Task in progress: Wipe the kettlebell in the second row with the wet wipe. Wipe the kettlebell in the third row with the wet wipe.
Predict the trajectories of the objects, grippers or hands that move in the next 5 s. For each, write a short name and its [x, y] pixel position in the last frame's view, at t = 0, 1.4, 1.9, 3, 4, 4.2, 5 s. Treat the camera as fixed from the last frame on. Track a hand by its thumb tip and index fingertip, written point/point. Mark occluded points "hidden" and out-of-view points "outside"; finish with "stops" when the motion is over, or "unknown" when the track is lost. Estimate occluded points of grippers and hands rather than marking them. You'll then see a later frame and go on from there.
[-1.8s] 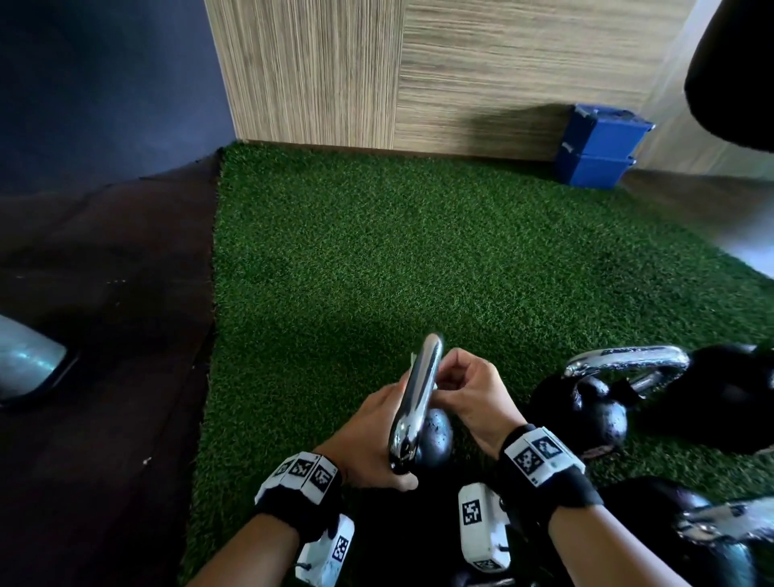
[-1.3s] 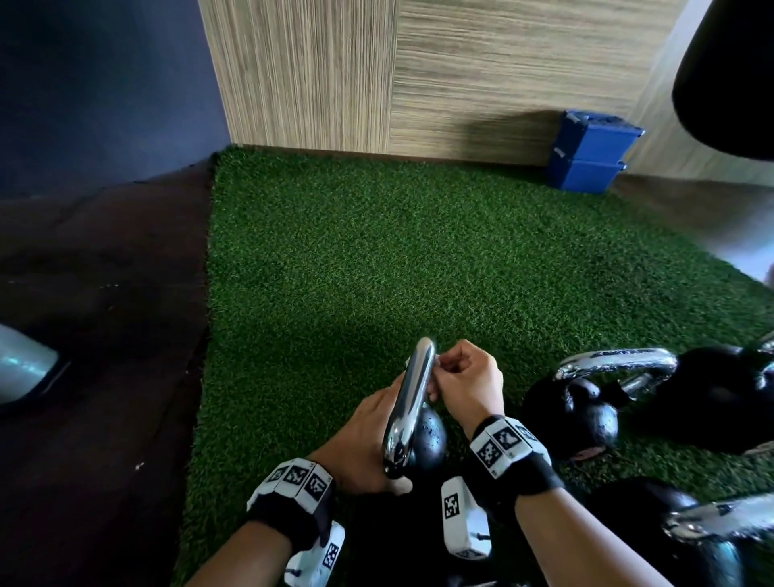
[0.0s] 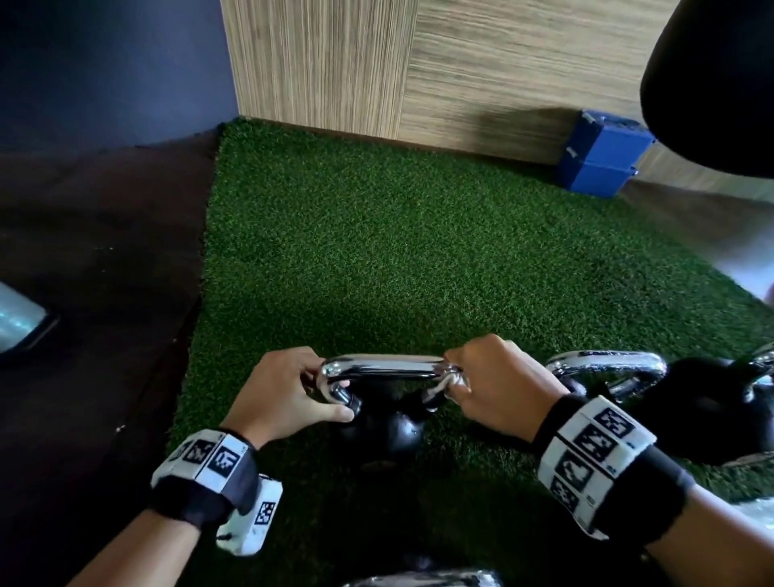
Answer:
white wet wipe: [451, 381] [735, 345] [653, 347] [651, 361] [632, 396] [664, 361] [667, 342]
small black kettlebell with chrome handle: [385, 409] hidden [508, 446] stops
medium black kettlebell with chrome handle: [601, 380] [601, 380] [601, 380] [583, 400] [581, 399] [621, 408] [621, 408]
left hand: [355, 419]/[341, 395] [564, 387]/[538, 359] [565, 429]/[492, 382] [581, 422]/[527, 392] [514, 424]/[505, 400] [528, 340]/[532, 327] [650, 327]/[654, 325]
right hand: [454, 381]/[454, 386] [737, 349]/[721, 325] [661, 346]/[652, 332] [663, 360]/[656, 351] [635, 402]/[638, 397] [669, 362]/[668, 355] [691, 350]/[704, 298]

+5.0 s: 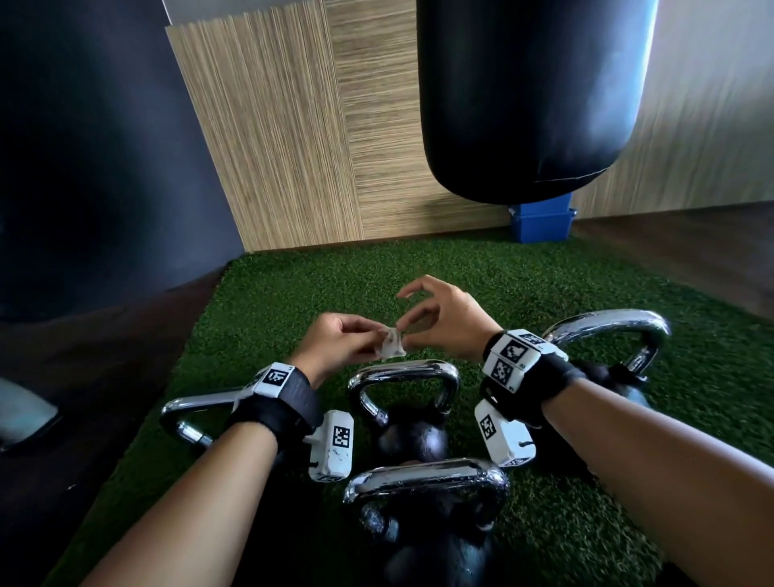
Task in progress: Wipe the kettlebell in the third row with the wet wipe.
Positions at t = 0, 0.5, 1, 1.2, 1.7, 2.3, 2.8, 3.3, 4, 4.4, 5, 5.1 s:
white wet wipe: [392, 344] [402, 372] [371, 376] [357, 381] [353, 419] [371, 397] [379, 379] [388, 361] [401, 379] [401, 412] [401, 447] [395, 437]
left hand: [385, 335]/[386, 332] [404, 362]/[404, 357] [362, 365]/[372, 354] [347, 375]/[353, 365] [354, 416]/[352, 409] [377, 385]/[367, 395] [392, 392]/[388, 389] [389, 360]/[391, 352] [391, 383]/[392, 376] [387, 419]/[390, 405] [397, 449]/[401, 439] [391, 432]/[396, 423]
right hand: [401, 345]/[401, 303] [438, 432]/[446, 414] [431, 426]/[451, 420] [432, 426]/[448, 416] [432, 426]/[449, 419] [459, 429]/[450, 433] [421, 423]/[425, 402] [421, 423]/[418, 401] [420, 422]/[418, 402] [421, 423]/[418, 404] [419, 423]/[416, 410] [427, 416]/[425, 405]

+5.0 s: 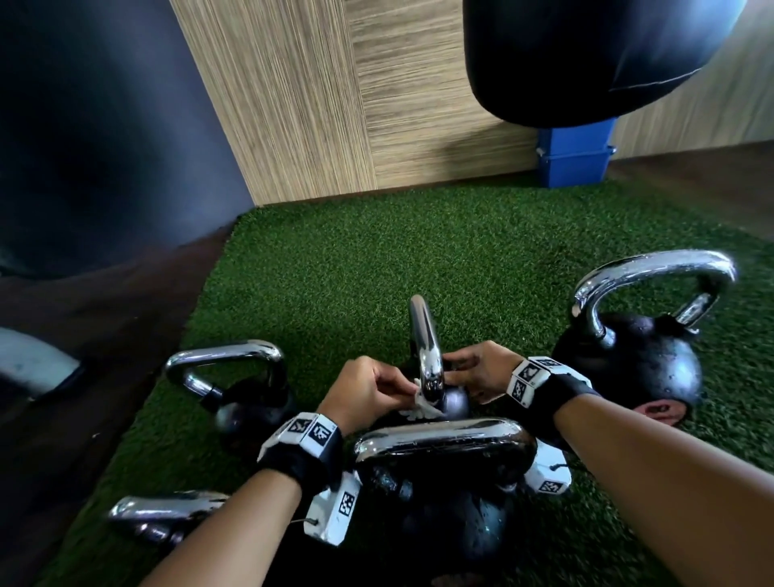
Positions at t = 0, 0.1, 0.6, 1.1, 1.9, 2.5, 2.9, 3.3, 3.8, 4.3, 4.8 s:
white wet wipe: [421, 404] [414, 394] [422, 307] [449, 305] [437, 326] [434, 308] [424, 322] [431, 368] [437, 374] [437, 370] [433, 349]
left hand: [416, 406]/[420, 396] [410, 389]/[415, 380] [417, 307]/[418, 292] [392, 370]/[399, 312] [435, 420]/[432, 382] [438, 407]/[432, 381] [433, 393]/[446, 382] [435, 394]/[448, 365] [431, 405]/[436, 386] [428, 418]/[429, 393] [440, 424]/[434, 389]
right hand: [439, 380]/[436, 365] [448, 372]/[445, 360] [431, 306]/[417, 295] [445, 300]/[449, 302] [438, 326]/[434, 319] [436, 302]/[430, 292] [422, 316]/[420, 309] [433, 357]/[431, 351] [434, 364]/[416, 360] [439, 370]/[421, 372] [426, 352]/[414, 345]

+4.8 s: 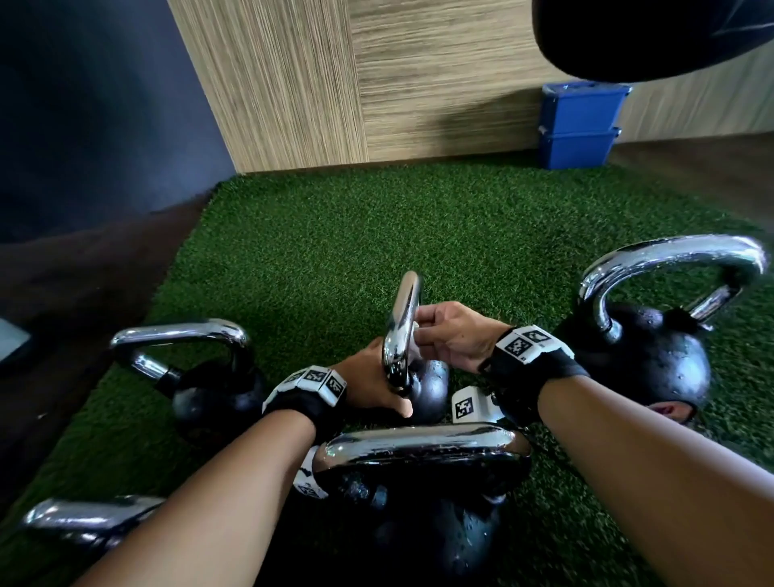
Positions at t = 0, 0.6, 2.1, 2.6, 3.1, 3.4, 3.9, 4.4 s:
white wet wipe: [415, 336] [394, 312] [443, 322] [457, 342] [445, 357] [441, 452] [407, 463] [480, 462]
medium black kettlebell with chrome handle: [409, 358] [409, 357] [398, 358] [402, 367] [375, 455] stops
larger black kettlebell with chrome handle: [427, 499] [427, 499] [427, 499] [427, 499] [427, 499] [430, 506] [415, 525] [421, 535]
left hand: [418, 420]/[414, 380] [411, 419]/[412, 386] [381, 355]/[383, 318] [367, 336]/[393, 283] [316, 471]/[349, 402] outside/[382, 508] outside/[396, 513] [435, 585]/[396, 494]
right hand: [406, 340]/[394, 331] [412, 312]/[419, 304] [436, 297]/[430, 297] [460, 313]/[462, 315] [452, 351]/[436, 354] [435, 415]/[417, 423] [411, 450]/[394, 447] [512, 446]/[498, 456]

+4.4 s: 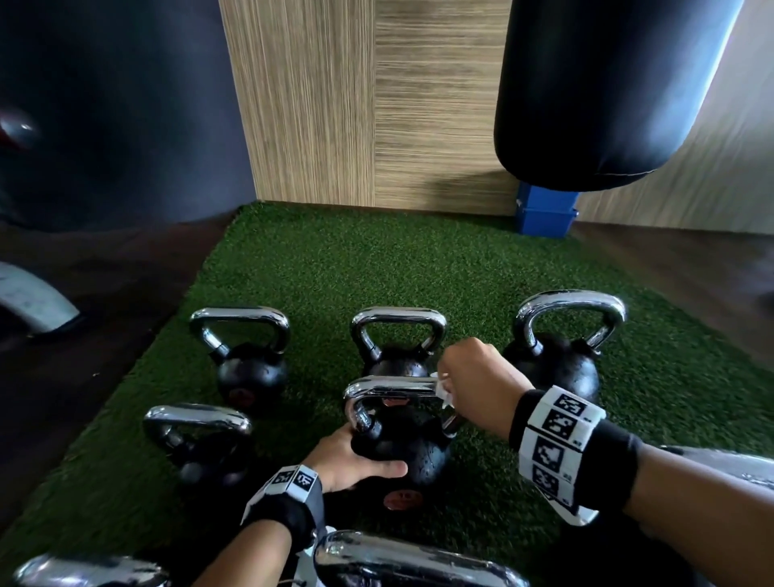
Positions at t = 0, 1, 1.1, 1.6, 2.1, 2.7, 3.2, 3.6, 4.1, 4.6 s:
white wet wipe: [443, 390] [469, 436] [477, 404] [406, 353] [408, 381] [379, 395] [344, 411] [356, 436] [367, 417] [377, 403]
larger black kettlebell with chrome handle: [404, 438] [410, 441] [409, 442] [409, 442] [409, 442] [413, 440] [409, 440] [410, 439] [413, 430] [411, 422]
left hand: [408, 471]/[384, 436] [372, 490]/[377, 448] [336, 445]/[351, 431] [399, 327]/[417, 333] [409, 366]/[413, 353] [379, 378]/[388, 369] [337, 404]/[346, 388] [349, 437]/[360, 425] [372, 409]/[369, 409] [402, 382]/[398, 395]
right hand: [461, 381]/[453, 388] [474, 423]/[471, 422] [482, 400]/[478, 395] [401, 348]/[422, 310] [474, 414]/[471, 393] [433, 451]/[439, 422] [433, 451]/[438, 423] [434, 450]/[437, 416] [470, 482]/[461, 468] [430, 439]/[421, 424]

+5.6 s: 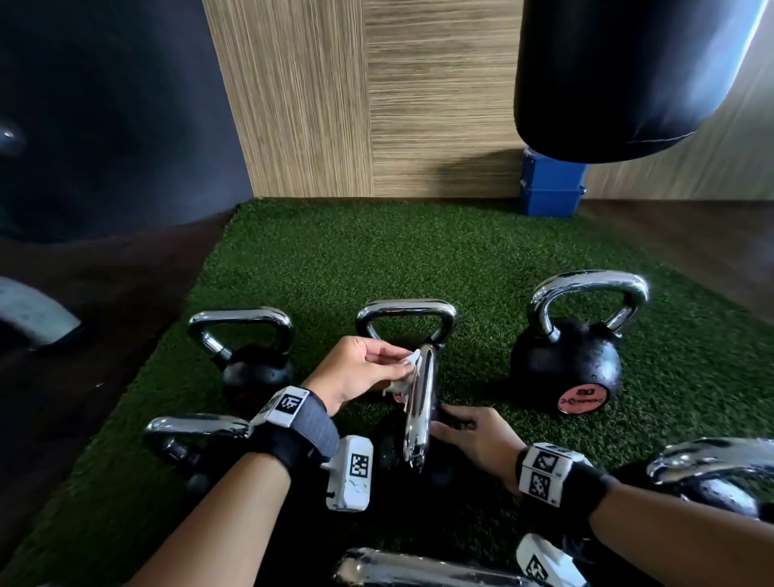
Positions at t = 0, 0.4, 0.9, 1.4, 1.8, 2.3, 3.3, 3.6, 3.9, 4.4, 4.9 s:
white wet wipe: [405, 373] [392, 432] [391, 482] [383, 400] [384, 353] [449, 369] [439, 350] [431, 367] [417, 391] [418, 437] [430, 452]
left hand: [408, 377]/[413, 362] [399, 429]/[394, 415] [394, 478]/[396, 460] [389, 395]/[389, 374] [383, 342]/[386, 333] [385, 482]/[399, 393] [431, 497]/[426, 397] [426, 487]/[427, 407] [427, 477]/[435, 408] [425, 471]/[439, 427] [426, 484]/[450, 427]
right hand: [425, 427]/[435, 408] [425, 425]/[434, 409] [425, 427]/[432, 412] [445, 363]/[440, 346] [387, 362]/[389, 323] [452, 362]/[458, 357] [438, 349]/[433, 338] [435, 358]/[428, 342] [419, 388]/[416, 371] [414, 434]/[428, 416] [425, 438]/[410, 426]

